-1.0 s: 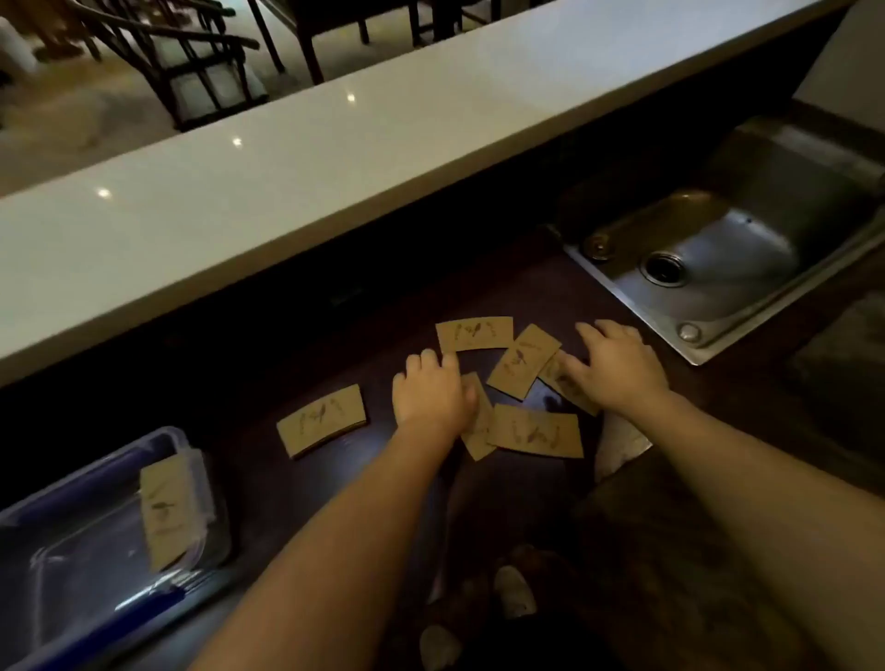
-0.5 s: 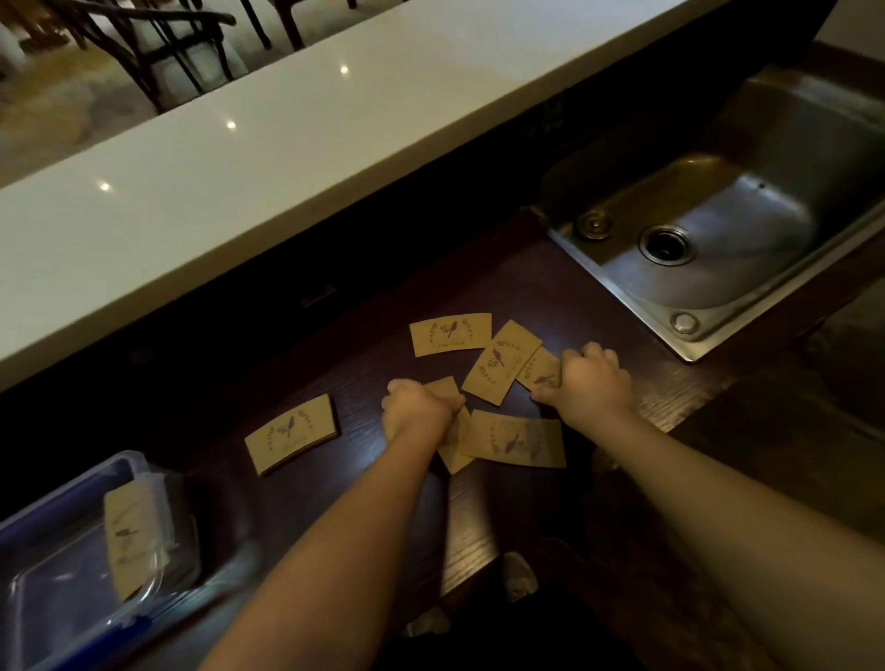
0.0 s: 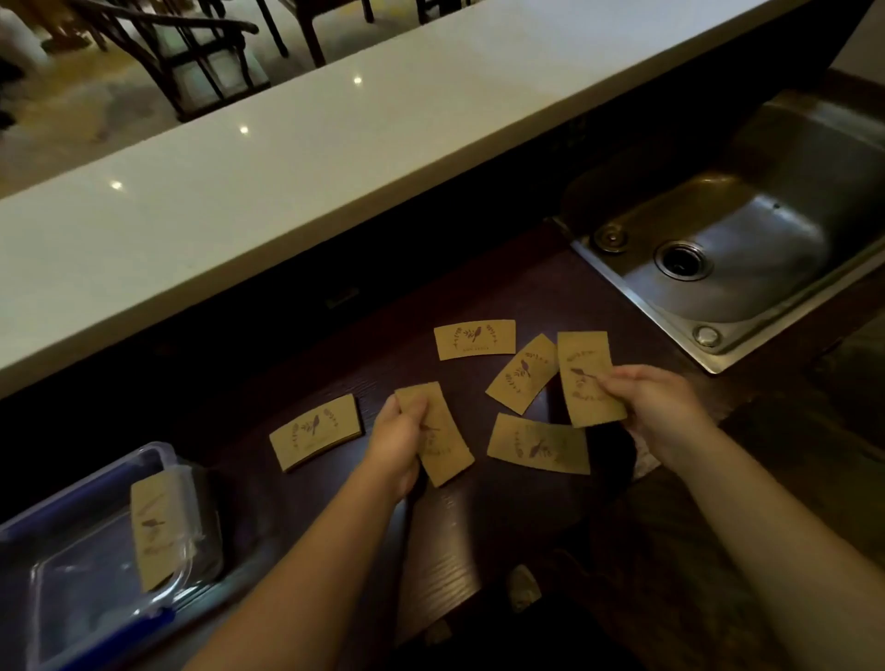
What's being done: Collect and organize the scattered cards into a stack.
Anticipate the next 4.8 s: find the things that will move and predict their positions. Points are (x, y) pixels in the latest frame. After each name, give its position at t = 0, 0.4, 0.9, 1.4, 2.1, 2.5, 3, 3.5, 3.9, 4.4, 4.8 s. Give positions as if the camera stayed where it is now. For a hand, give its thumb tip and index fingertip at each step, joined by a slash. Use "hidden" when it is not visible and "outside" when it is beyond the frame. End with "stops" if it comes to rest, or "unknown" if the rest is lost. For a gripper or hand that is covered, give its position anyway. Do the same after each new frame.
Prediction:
brown printed card: (589, 376) (438, 474) (426, 482) (425, 482) hidden hidden hidden hidden hidden hidden hidden
brown printed card: (539, 444) (539, 444) (527, 442) (460, 455) (426, 478) (430, 469) hidden hidden hidden hidden hidden
brown printed card: (524, 374) (524, 374) (524, 374) (524, 374) (521, 373) (493, 410) (431, 475) (389, 483) (393, 479) hidden hidden
brown printed card: (476, 338) (476, 338) (476, 338) (476, 338) (476, 338) (476, 338) (476, 338) (480, 337) (424, 453) (406, 498) (362, 453)
left hand: (422, 399)/(431, 392) (441, 440)/(450, 434) (431, 465)/(431, 438) (398, 419)/(447, 434) (416, 464)/(416, 438) (404, 445)/(427, 434) (423, 466)/(433, 441) (371, 474)/(383, 450) (362, 437)/(405, 439) (396, 509)/(415, 459) (329, 479)/(313, 467)
right hand: (594, 381)/(595, 378) (435, 469)/(454, 471) (527, 458)/(545, 419) (466, 450)/(469, 451) (513, 384)/(560, 355) (492, 377)/(487, 366) (418, 409)/(430, 389) (503, 334)/(506, 321) (414, 422)/(393, 398) (395, 470)/(377, 438) (379, 440)/(377, 410)

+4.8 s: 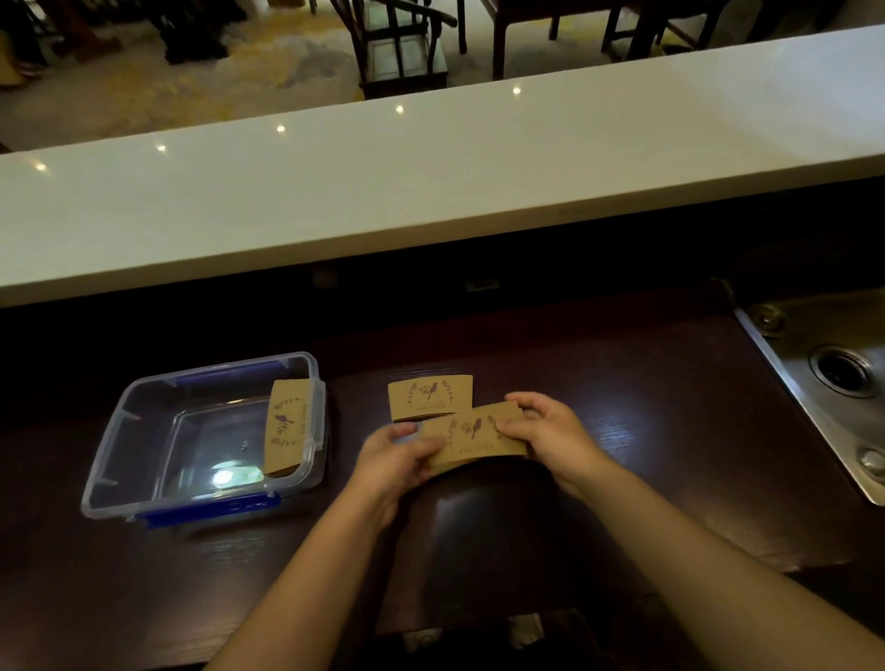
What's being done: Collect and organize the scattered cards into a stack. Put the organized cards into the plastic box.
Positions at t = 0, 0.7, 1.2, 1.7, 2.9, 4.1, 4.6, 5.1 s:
brown printed card: (473, 433) (431, 398) (427, 406) (438, 418) (430, 409) (220, 441) (239, 433) (242, 434)
left hand: (444, 444)/(426, 428) (413, 405)/(382, 388) (416, 415)/(393, 382) (426, 438)/(410, 388) (432, 444)/(420, 428) (225, 435)/(227, 436) (247, 428)/(247, 432) (251, 429)/(247, 428)
right hand: (496, 428)/(499, 400) (448, 396)/(475, 370) (445, 416)/(456, 382) (465, 435)/(465, 386) (439, 407)/(427, 400) (312, 401)/(307, 403) (310, 405)/(296, 410) (313, 405)/(300, 410)

